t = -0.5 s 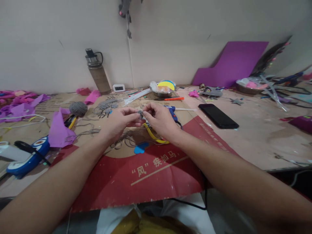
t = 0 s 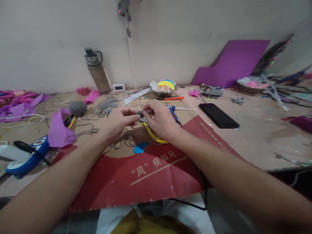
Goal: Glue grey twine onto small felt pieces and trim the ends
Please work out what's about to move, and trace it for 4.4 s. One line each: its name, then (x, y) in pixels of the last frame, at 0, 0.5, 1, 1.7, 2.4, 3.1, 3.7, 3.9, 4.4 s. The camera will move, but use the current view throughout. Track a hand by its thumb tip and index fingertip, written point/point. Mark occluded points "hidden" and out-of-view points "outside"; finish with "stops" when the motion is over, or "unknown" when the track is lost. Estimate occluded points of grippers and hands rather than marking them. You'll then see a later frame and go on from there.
left hand: (142, 117)/(140, 116) (139, 116)/(137, 116) (138, 113)/(135, 113) (142, 114)/(138, 113) (143, 113)/(141, 117) (141, 112)/(139, 116) (141, 114)/(139, 115) (139, 111)/(140, 114) (122, 113)/(118, 114)

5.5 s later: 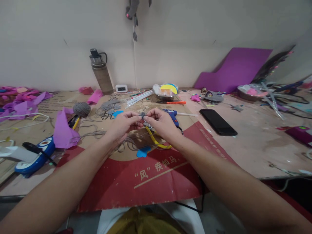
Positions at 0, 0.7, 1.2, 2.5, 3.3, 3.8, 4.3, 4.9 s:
small grey felt piece with twine: (143, 115) (144, 117) (135, 114) (117, 99) (124, 99) stops
blue hot glue gun: (172, 115) (172, 115) (172, 115) (169, 114) (155, 102) (154, 105) stops
left hand: (144, 117)/(140, 119) (146, 118)/(143, 122) (135, 114)/(134, 117) (116, 99)/(115, 103) (124, 102)/(124, 107) (125, 102)/(126, 107) stops
right hand: (144, 118)/(147, 118) (144, 119)/(147, 123) (144, 118)/(147, 123) (167, 117)/(174, 119) (150, 119)/(149, 115) (151, 118)/(149, 112) (151, 118)/(148, 108) (150, 119)/(147, 111)

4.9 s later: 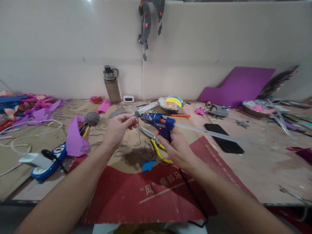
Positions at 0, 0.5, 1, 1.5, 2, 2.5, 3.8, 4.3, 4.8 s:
small grey felt piece with twine: (136, 114) (135, 114) (135, 114) (138, 115) (141, 117) (141, 118) stops
blue hot glue gun: (162, 122) (168, 117) (176, 126) (179, 129) stops
left hand: (136, 117)/(136, 121) (134, 116)/(134, 120) (134, 117)/(134, 119) (136, 119)/(136, 118) (139, 119)/(139, 121) (139, 119)/(140, 121) (143, 123)/(141, 125) stops
right hand: (159, 134)/(156, 126) (164, 130)/(164, 129) (178, 127)/(182, 128) (137, 121)/(143, 116) (145, 118)/(145, 121) (145, 119)/(146, 122) (144, 121)/(146, 124) stops

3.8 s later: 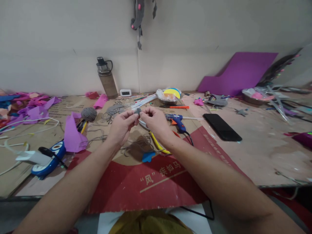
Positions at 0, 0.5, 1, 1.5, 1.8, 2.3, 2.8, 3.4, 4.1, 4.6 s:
small grey felt piece with twine: (138, 112) (137, 113) (139, 112) (135, 114) (140, 111) (135, 113) (136, 117) stops
left hand: (139, 115)/(138, 117) (138, 115)/(135, 119) (139, 114)/(136, 117) (136, 116)/(133, 120) (140, 115)/(138, 116) (137, 115)/(134, 118) (137, 119)/(137, 121) (137, 122)/(136, 123) (137, 120)/(137, 121) (137, 118)/(135, 121)

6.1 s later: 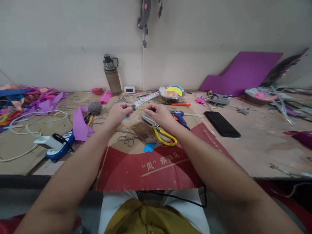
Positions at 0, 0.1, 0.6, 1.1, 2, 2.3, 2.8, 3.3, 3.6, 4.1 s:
small grey felt piece with twine: (134, 107) (130, 104) (113, 93) (115, 96) (127, 101) (126, 100) (127, 102) (129, 98) stops
scissors with yellow and red handles: (156, 128) (156, 128) (155, 130) (156, 116) (152, 111) (153, 111) (153, 112) (156, 112) stops
left hand: (133, 109)/(132, 111) (129, 106)/(128, 107) (113, 95)/(111, 96) (117, 97)/(115, 99) (127, 104)/(123, 104) (125, 103)/(121, 103) (126, 105)/(123, 104) (127, 100)/(128, 101) stops
right hand: (145, 111)/(146, 114) (144, 113)/(143, 117) (162, 130)/(162, 130) (158, 121)/(153, 106) (159, 116)/(153, 105) (161, 116)/(155, 105) (161, 117)/(154, 106) (160, 120)/(155, 108) (161, 115)/(156, 106) (161, 114)/(156, 105)

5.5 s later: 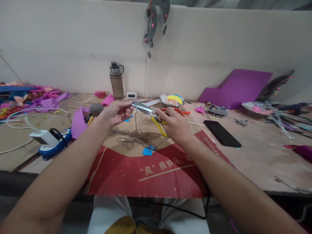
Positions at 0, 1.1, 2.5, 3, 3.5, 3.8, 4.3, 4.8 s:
small grey felt piece with twine: (134, 105) (144, 105) (141, 111) stops
blue hot glue gun: (182, 121) (182, 121) hidden (165, 111) (165, 112) (165, 112) (163, 115) (163, 115)
scissors with yellow and red handles: (155, 114) (155, 129) stops
left hand: (131, 104)/(131, 104) (140, 105)/(142, 108) (140, 108)/(139, 110) stops
right hand: (160, 119)/(155, 109) (156, 117)/(153, 118) unknown

